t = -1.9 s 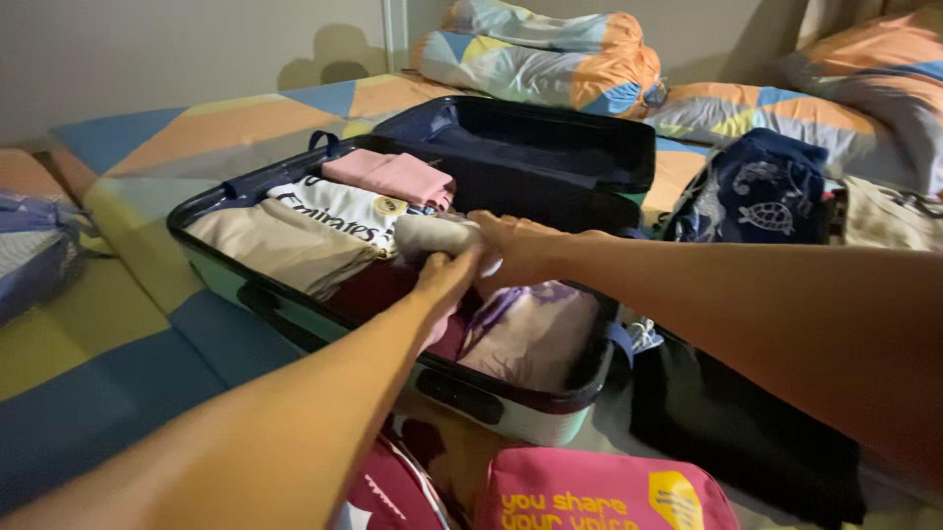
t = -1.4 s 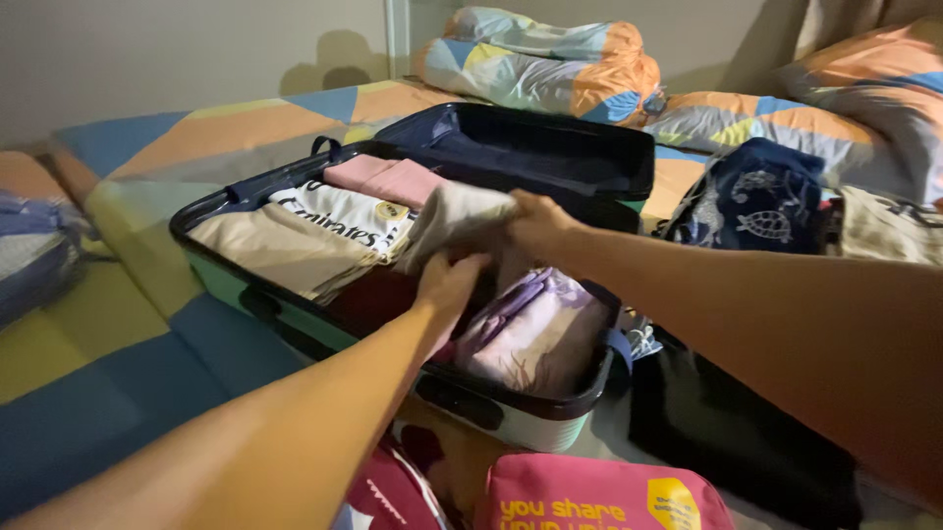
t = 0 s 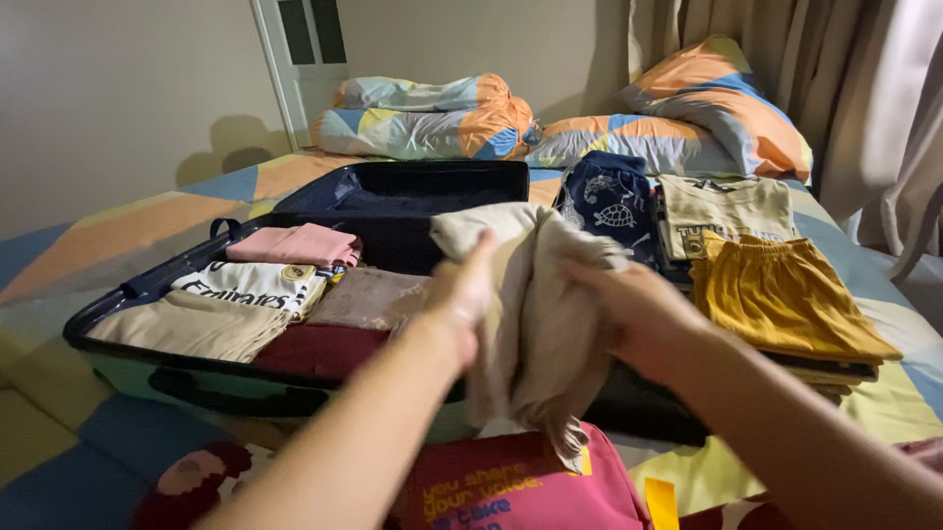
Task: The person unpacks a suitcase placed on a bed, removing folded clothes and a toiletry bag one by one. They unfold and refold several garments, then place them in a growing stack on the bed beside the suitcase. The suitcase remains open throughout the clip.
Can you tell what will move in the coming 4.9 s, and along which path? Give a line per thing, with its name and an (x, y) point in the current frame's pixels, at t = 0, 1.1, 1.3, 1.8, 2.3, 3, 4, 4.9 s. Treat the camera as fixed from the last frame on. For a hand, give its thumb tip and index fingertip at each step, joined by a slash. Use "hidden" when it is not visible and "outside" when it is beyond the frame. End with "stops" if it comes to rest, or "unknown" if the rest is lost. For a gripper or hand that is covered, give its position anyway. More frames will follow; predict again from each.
cream shorts: (538, 317) (601, 301) (589, 313) (673, 303) (615, 281) (628, 359) (597, 361) (609, 369)
left hand: (492, 234)/(504, 264) (554, 184)/(556, 191) (562, 197)/(580, 227) (635, 292)/(628, 296) (526, 272)/(547, 252) (580, 341)/(560, 323) (577, 358)/(518, 337) (569, 351)/(544, 357)
right hand: (563, 256)/(549, 258) (623, 198)/(613, 196) (633, 215)/(604, 212) (676, 182)/(666, 181) (688, 289)/(675, 261) (688, 365)/(674, 355) (641, 392)/(656, 364) (656, 379)/(664, 384)

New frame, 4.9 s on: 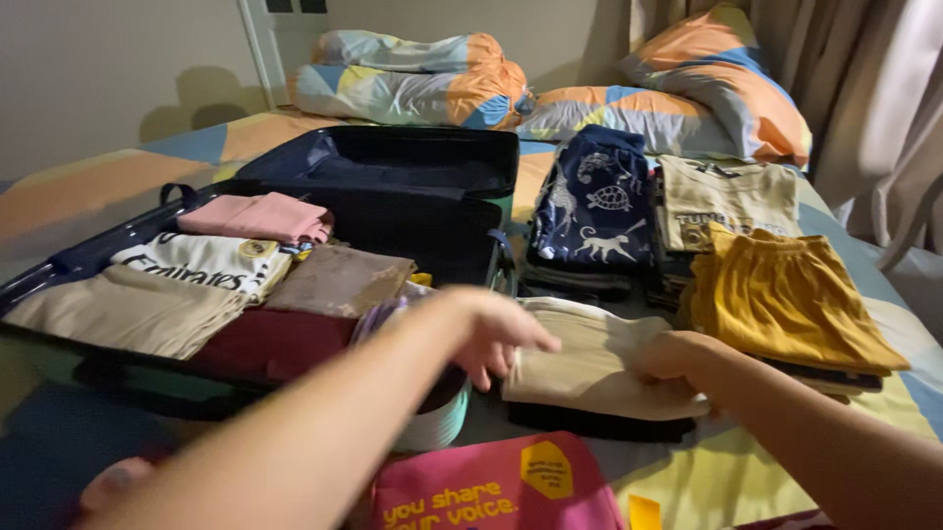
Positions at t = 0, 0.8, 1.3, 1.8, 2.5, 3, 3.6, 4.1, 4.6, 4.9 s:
beige T-shirt: (125, 312) (67, 298) (17, 297) (38, 283) (165, 235) (347, 248) (342, 311) (356, 438) (388, 427) (350, 453)
left hand: (552, 344)/(524, 347) (183, 330)/(164, 313) (148, 281)/(141, 288) (120, 262)/(88, 250) (122, 50)/(189, 71) (251, 261)/(241, 256) (63, 314)/(118, 295) (204, 418)/(161, 450) (261, 391)/(284, 425) (322, 464)/(371, 514)
right hand: (640, 371)/(648, 376) (293, 290)/(305, 245) (184, 254)/(201, 266) (152, 239)/(176, 235) outside/(142, 32) outside (621, 207)/(600, 214) (558, 397)/(567, 429) (512, 373)/(537, 372) (463, 347)/(465, 352)

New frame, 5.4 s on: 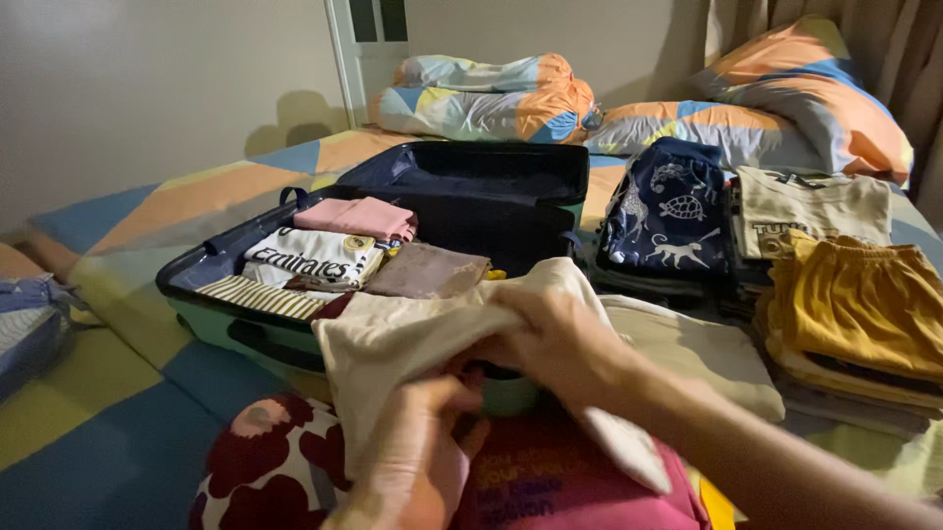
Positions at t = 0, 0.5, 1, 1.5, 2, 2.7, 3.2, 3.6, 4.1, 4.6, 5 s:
beige T-shirt: (442, 346) (442, 364) (489, 256) (506, 255) (567, 200) (581, 185) (585, 155) (565, 162) (523, 349) stops
left hand: (462, 379)/(464, 353) (487, 175)/(465, 155) (498, 158)/(506, 151) (471, 131)/(499, 135) (419, 77)/(479, 87) (451, 67)/(448, 70) (422, 41)/(408, 10) (419, 81)/(422, 67) (371, 386)/(384, 380) (466, 329)/(416, 323) (438, 420)/(494, 330)
right hand: (490, 331)/(481, 315) (421, 235)/(385, 239) (636, 110)/(584, 162) (630, 132)/(593, 161) (715, 54)/(674, 88) (708, 76)/(699, 61) (731, 44)/(728, 38) (701, 76)/(681, 81) (655, 386)/(643, 395) (589, 315)/(588, 319) (577, 453)/(592, 379)

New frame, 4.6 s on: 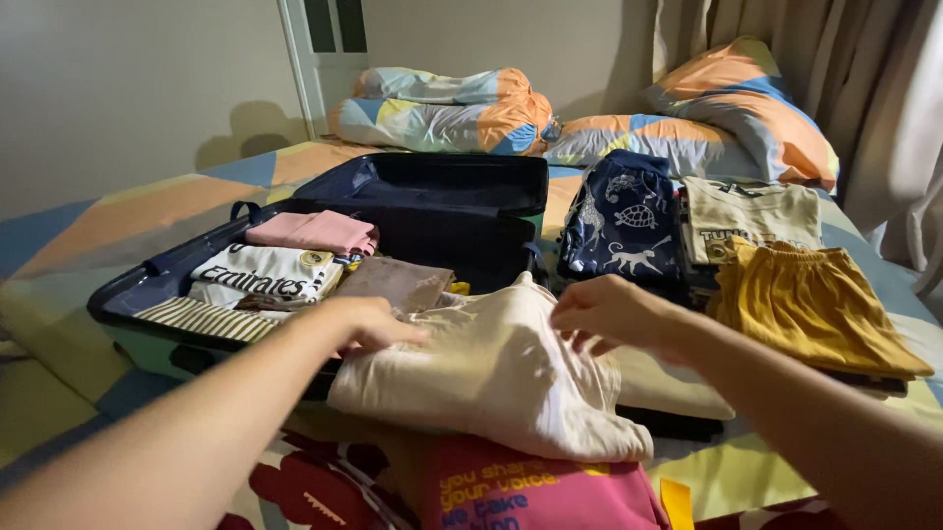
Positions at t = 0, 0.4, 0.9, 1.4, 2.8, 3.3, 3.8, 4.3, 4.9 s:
beige T-shirt: (494, 371) (495, 366) (502, 329) (503, 245) (596, 294) (674, 199) (665, 212) (633, 336) (633, 341)
left hand: (436, 343)/(386, 338) (409, 438)/(463, 344) (379, 362)/(417, 340) (393, 87)/(444, 117) (581, 120)/(584, 129) (543, 235)/(614, 257) (590, 222)/(651, 244) (578, 286)/(559, 289) (643, 322)/(629, 292)
right hand: (556, 324)/(556, 328) (549, 463)/(561, 387) (614, 320)/(602, 310) (637, 148)/(632, 126) (584, 169)/(598, 158) (744, 70)/(730, 100) (725, 129)/(697, 160) (700, 312)/(710, 313) (647, 328)/(639, 302)

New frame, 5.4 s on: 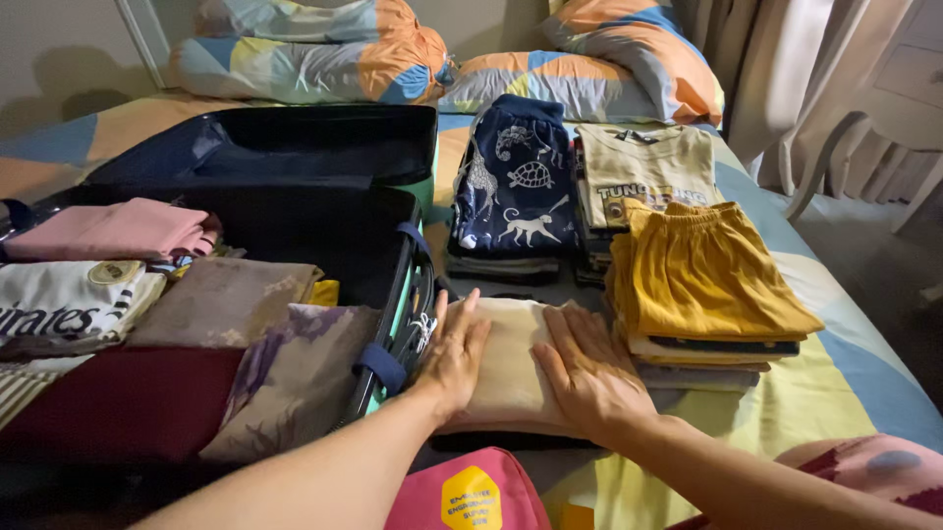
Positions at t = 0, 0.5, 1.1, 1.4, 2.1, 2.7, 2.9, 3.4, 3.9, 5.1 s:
beige T-shirt: (513, 361) (511, 358) (510, 432) stops
maroon garment: (125, 405) (125, 405) (125, 405) (97, 412) (80, 390) outside (46, 319) (256, 379) (333, 482) (501, 308)
left hand: (487, 325)/(477, 289) (497, 376)/(491, 332) (168, 361)/(140, 361) (145, 380)/(103, 383) (116, 403)/(120, 371) (38, 244)/(126, 236) (138, 174)/(214, 190) (268, 258)/(301, 261) (439, 445)/(440, 371) (453, 293)/(448, 244)
right hand: (543, 358)/(551, 312) (543, 347)/(550, 332) (219, 376)/(229, 330) (141, 468)/(110, 393) (168, 346)/(170, 342) (44, 203)/(81, 239) (170, 120)/(170, 168) (441, 330)/(410, 344) (462, 282)/(422, 309) (583, 276)/(560, 299)

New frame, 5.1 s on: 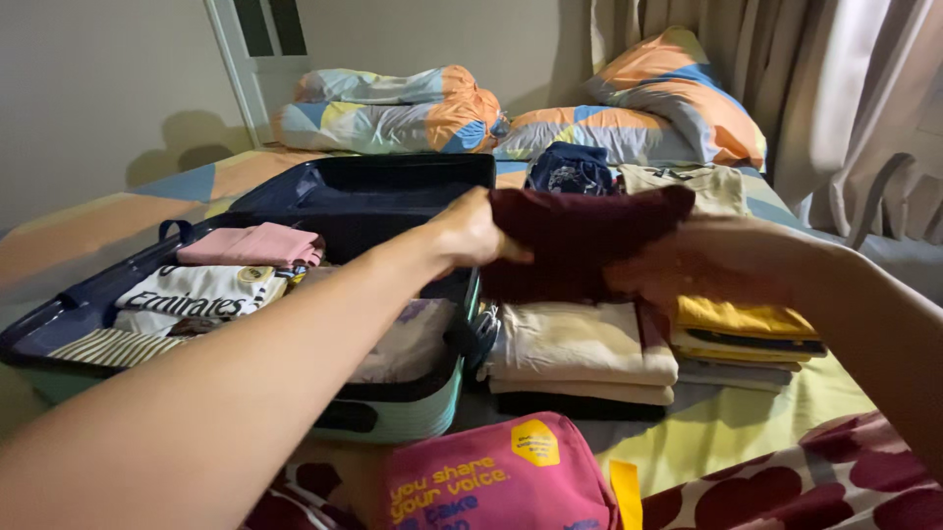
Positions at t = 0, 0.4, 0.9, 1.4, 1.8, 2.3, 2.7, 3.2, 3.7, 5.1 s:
maroon garment: (582, 243) (595, 275) (589, 295) (584, 316) (578, 329) (583, 326) (540, 309) stops
purple tie-dye garment: (405, 342) (405, 342) (405, 342) (405, 342) (405, 342) (405, 342) (405, 342) (375, 343) (353, 330) (466, 283)
left hand: (532, 263)/(525, 230) (515, 278)/(545, 277) (552, 278)/(510, 271) (567, 304)/(561, 261) (573, 303)/(554, 279) (565, 309)/(553, 282) (467, 290)/(467, 281) (395, 362)/(377, 357) (378, 300)/(377, 322) (457, 182)/(497, 218)
right hand: (632, 246)/(614, 267) (638, 282)/(627, 266) (629, 316)/(620, 291) (579, 298)/(575, 272) (590, 321)/(584, 296) (584, 313)/(584, 291) (514, 287)/(512, 269) (396, 338)/(414, 296) (383, 315)/(404, 274) (566, 190)/(556, 206)

